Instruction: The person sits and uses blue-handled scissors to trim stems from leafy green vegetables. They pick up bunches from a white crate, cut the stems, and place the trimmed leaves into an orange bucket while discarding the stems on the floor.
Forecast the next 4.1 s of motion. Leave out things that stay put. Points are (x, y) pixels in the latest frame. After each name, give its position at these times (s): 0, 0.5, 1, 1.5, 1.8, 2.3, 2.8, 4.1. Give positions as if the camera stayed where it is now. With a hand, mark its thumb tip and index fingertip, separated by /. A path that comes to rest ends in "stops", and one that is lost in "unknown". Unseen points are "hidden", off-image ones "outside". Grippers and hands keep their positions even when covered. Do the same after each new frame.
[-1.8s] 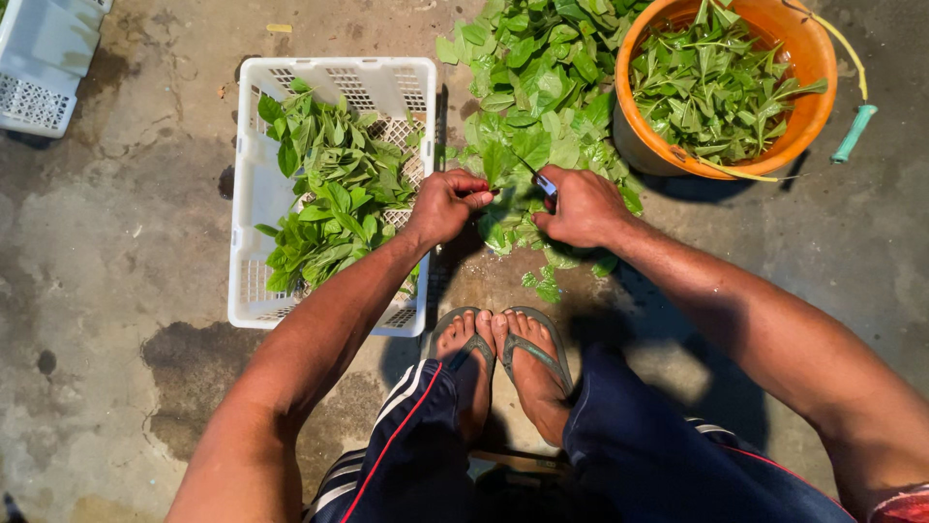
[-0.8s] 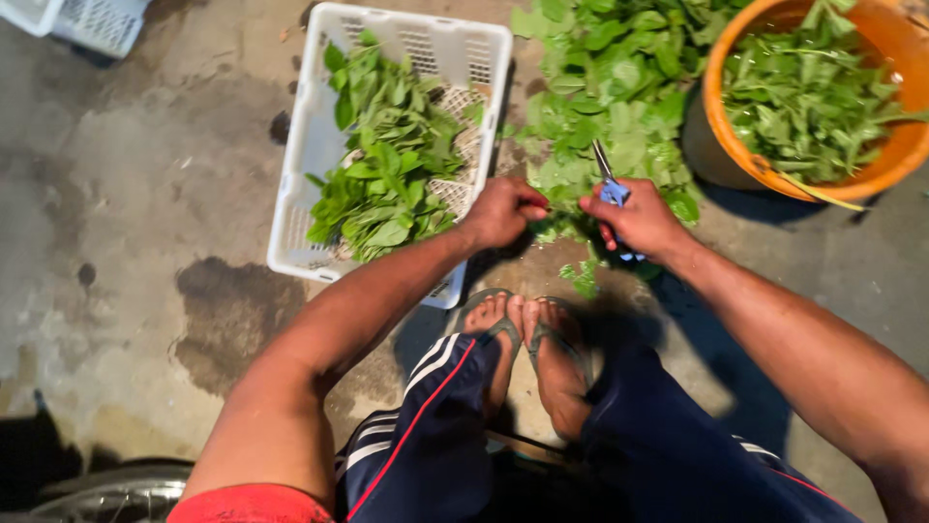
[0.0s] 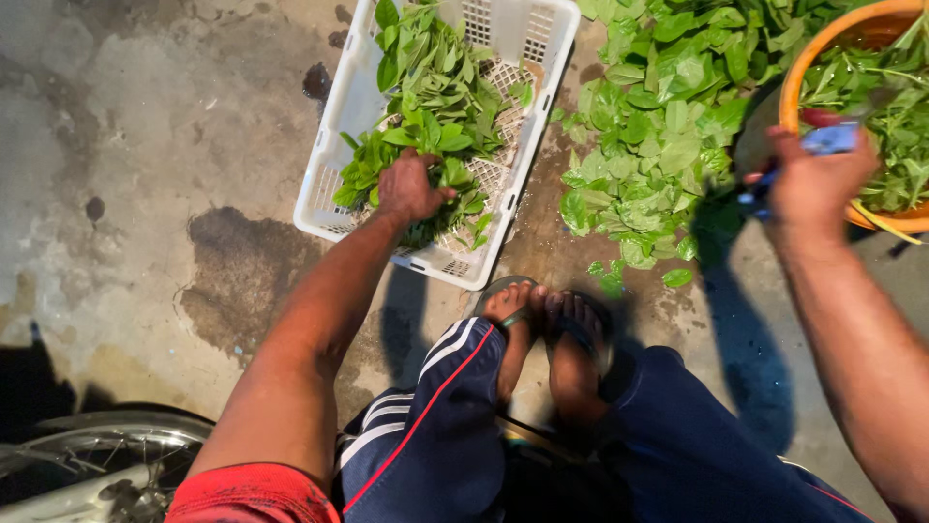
blue-handled scissors: (830, 139) (630, 188) (620, 202) (627, 196) (628, 181) (631, 186) (652, 185) (664, 182)
green sprig with broad leaves: hidden hidden hidden (477, 114) (576, 89) (613, 125) (626, 112) (603, 150)
left hand: (448, 191)/(437, 165) (450, 201)/(469, 148) (454, 211)/(462, 190) (459, 127)/(461, 122) (533, 117)/(536, 115) (575, 138)/(583, 120) (578, 129)/(584, 130) (578, 153)/(579, 157)
right hand: (777, 133)/(808, 120) (599, 204)/(606, 194) (595, 219)/(598, 206) (601, 213)/(607, 201) (605, 206)/(613, 184) (600, 202)/(606, 195) (626, 210)/(638, 193) (655, 207)/(664, 198)

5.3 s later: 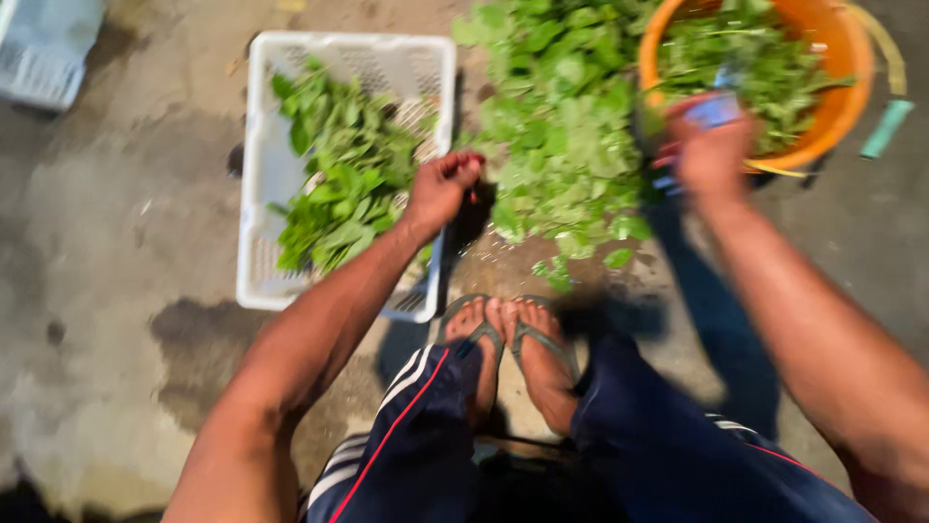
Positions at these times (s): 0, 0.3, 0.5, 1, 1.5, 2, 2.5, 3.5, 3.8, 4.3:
blue-handled scissors: (711, 110) (739, 116) (626, 140) (512, 192) (524, 196) (536, 174) (549, 179) (570, 143) (582, 158) (575, 170)
green sprig with long leaves: hidden hidden hidden hidden (320, 201) (447, 130) (508, 106) (535, 123) (517, 133) (528, 161)
left hand: (475, 165)/(483, 164) (343, 172)/(341, 164) (311, 219)/(312, 212) (328, 236)/(324, 232) (324, 223)/(321, 224) (414, 168)/(415, 163) (477, 149)/(482, 148) (487, 157)/(494, 161) (490, 163)/(498, 171) (504, 177)/(512, 178)
right hand: (672, 118)/(682, 114) (698, 117)/(740, 89) (596, 151)/(602, 139) (494, 211)/(496, 194) (506, 214)/(509, 199) (507, 194)/(508, 184) (524, 205)/(533, 169) (561, 178)/(568, 132) (579, 184)/(577, 153) (579, 186)/(583, 176)

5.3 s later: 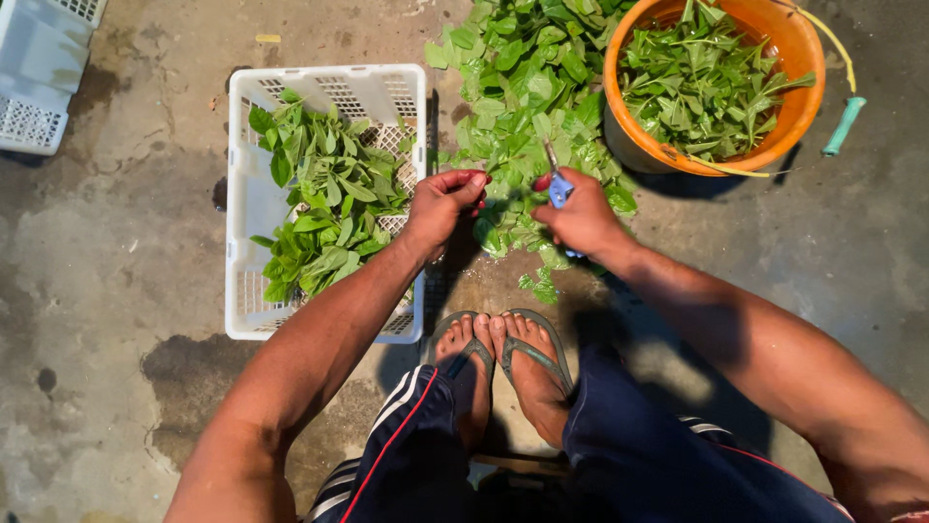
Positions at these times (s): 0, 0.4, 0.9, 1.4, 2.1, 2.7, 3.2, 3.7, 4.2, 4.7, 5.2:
blue-handled scissors: (559, 187) (588, 168) (683, 120) (545, 185) (558, 161) (573, 154) (544, 198) (557, 183) (565, 180) (556, 190) (568, 192)
bright green sprig with pointed leaves: hidden hidden hidden (361, 191) (504, 173) (503, 167) (506, 160) (499, 151) (506, 164) (521, 175) (514, 167)
left hand: (481, 181)/(486, 180) (482, 211)/(487, 206) (308, 227)/(309, 217) (342, 203)/(345, 192) (456, 177)/(451, 149) (509, 205)/(505, 195) (488, 182)/(485, 170) (492, 190)/(490, 181) (493, 196)/(492, 186) (497, 208)/(500, 197) (498, 211)/(503, 203)
right hand: (532, 212)/(534, 194) (556, 170)/(568, 170) (652, 131)/(673, 107) (521, 201)/(525, 189) (519, 183)/(518, 167) (527, 173)/(533, 161) (530, 223)/(538, 201) (554, 211)/(558, 184) (569, 203)/(572, 188) (571, 217)/(564, 194) (578, 222)/(565, 192)

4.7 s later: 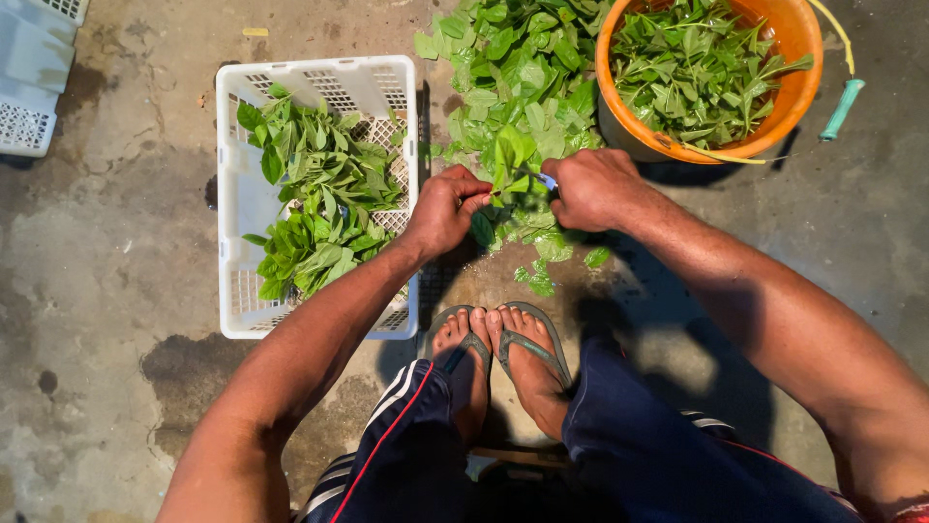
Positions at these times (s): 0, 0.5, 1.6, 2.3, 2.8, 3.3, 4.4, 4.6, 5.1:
blue-handled scissors: (546, 180) (558, 182) (539, 191) (721, 108) (567, 162) (536, 182) (512, 181) (516, 174) (537, 204)
bright green sprig with pointed leaves: (511, 166) (503, 158) (479, 174) hidden hidden hidden hidden hidden hidden
green sprig with oval leaves: hidden hidden hidden hidden hidden hidden (468, 161) (489, 168) (493, 145)
left hand: (487, 200)/(490, 188) (488, 202)/(493, 195) (487, 189)/(490, 184) (353, 188)/(352, 181) (308, 253)/(298, 259) (312, 269)/(307, 272) (436, 171)/(435, 165) (454, 175)/(456, 168) (448, 152)/(446, 144)
right hand: (561, 208)/(554, 184) (568, 213)/(555, 182) (513, 208)/(515, 208) (677, 121)/(702, 94) (542, 174)/(550, 161) (516, 197)/(521, 183) (502, 213)/(510, 187) (507, 205)/(515, 175) (518, 228)/(517, 207)

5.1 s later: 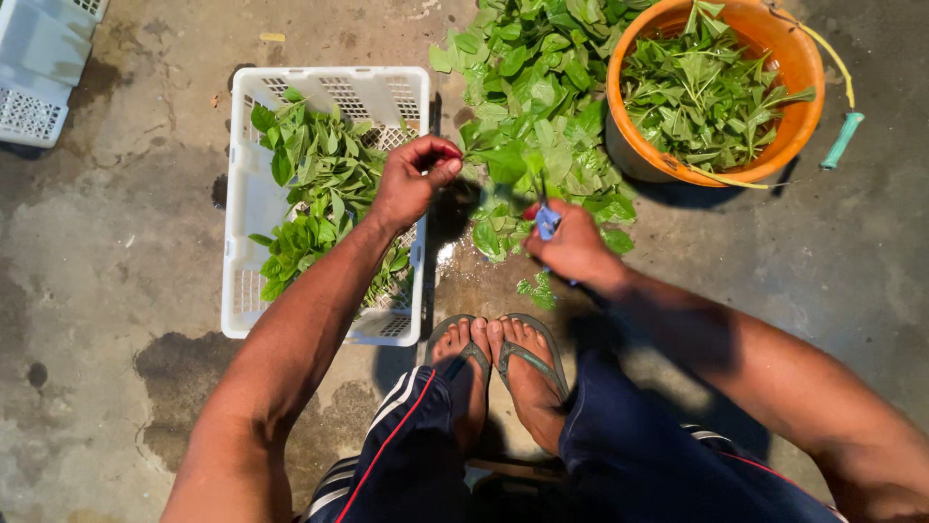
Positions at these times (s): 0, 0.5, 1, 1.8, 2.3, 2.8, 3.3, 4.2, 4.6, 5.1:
blue-handled scissors: (546, 219) (517, 209) (531, 207) (551, 185) (693, 130) (570, 179) (553, 195) (523, 206) (531, 201) (546, 190)
green sprig with oval leaves: (505, 160) (500, 149) (496, 150) (512, 184) hidden hidden hidden hidden hidden hidden
slender green leafy sprig: hidden hidden hidden hidden hidden hidden (339, 247) (506, 153) (508, 167) (507, 171)
left hand: (460, 165)/(458, 157) (464, 163)/(462, 156) (468, 166)/(466, 159) (489, 195)/(488, 188) (351, 203)/(348, 200) (338, 280)/(316, 270) (317, 265)/(316, 263) (479, 174)/(477, 166) (482, 185)/(479, 175) (483, 180)/(483, 172)
right hand: (526, 242)/(525, 221) (486, 234)/(491, 206) (512, 230)/(522, 212) (518, 191)/(530, 189) (665, 109)/(664, 117) (541, 183)/(544, 175) (527, 204)/(528, 197) (509, 228)/(521, 217) (510, 220)/(517, 217) (536, 215)/(544, 200)

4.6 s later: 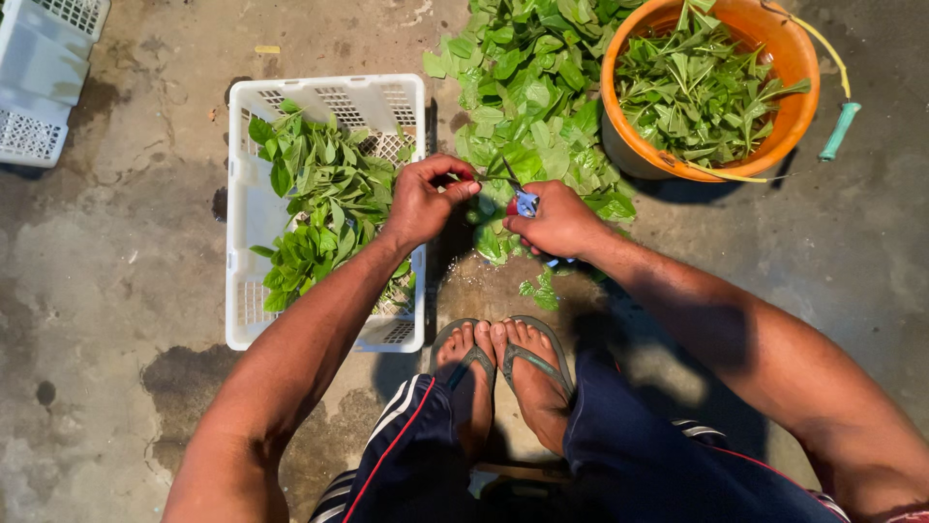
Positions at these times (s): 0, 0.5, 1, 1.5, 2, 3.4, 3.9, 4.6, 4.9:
blue-handled scissors: (525, 203) (541, 192) (548, 190) (537, 192) (542, 201) (667, 145) (511, 195) (529, 204) (529, 213)
slender green leafy sprig: (502, 170) (502, 174) (497, 181) (503, 193) (508, 209) hidden hidden hidden hidden
forked green leafy sprig: hidden hidden hidden hidden hidden hidden hidden (382, 221) (447, 147)
left hand: (477, 189)/(473, 179) (477, 184)/(478, 176) (479, 191)/(479, 185) (486, 198)/(486, 192) (487, 213)/(489, 205) (384, 191)/(385, 187) (335, 278)/(318, 279) (359, 243)/(356, 240) (441, 179)/(438, 175)
right hand: (505, 224)/(513, 220) (531, 217)/(539, 202) (538, 215)/(549, 202) (534, 220)/(540, 205) (554, 221)/(548, 202) (672, 120)/(650, 129) (489, 206)/(488, 204) (506, 218)/(506, 214) (510, 232)/(518, 221)

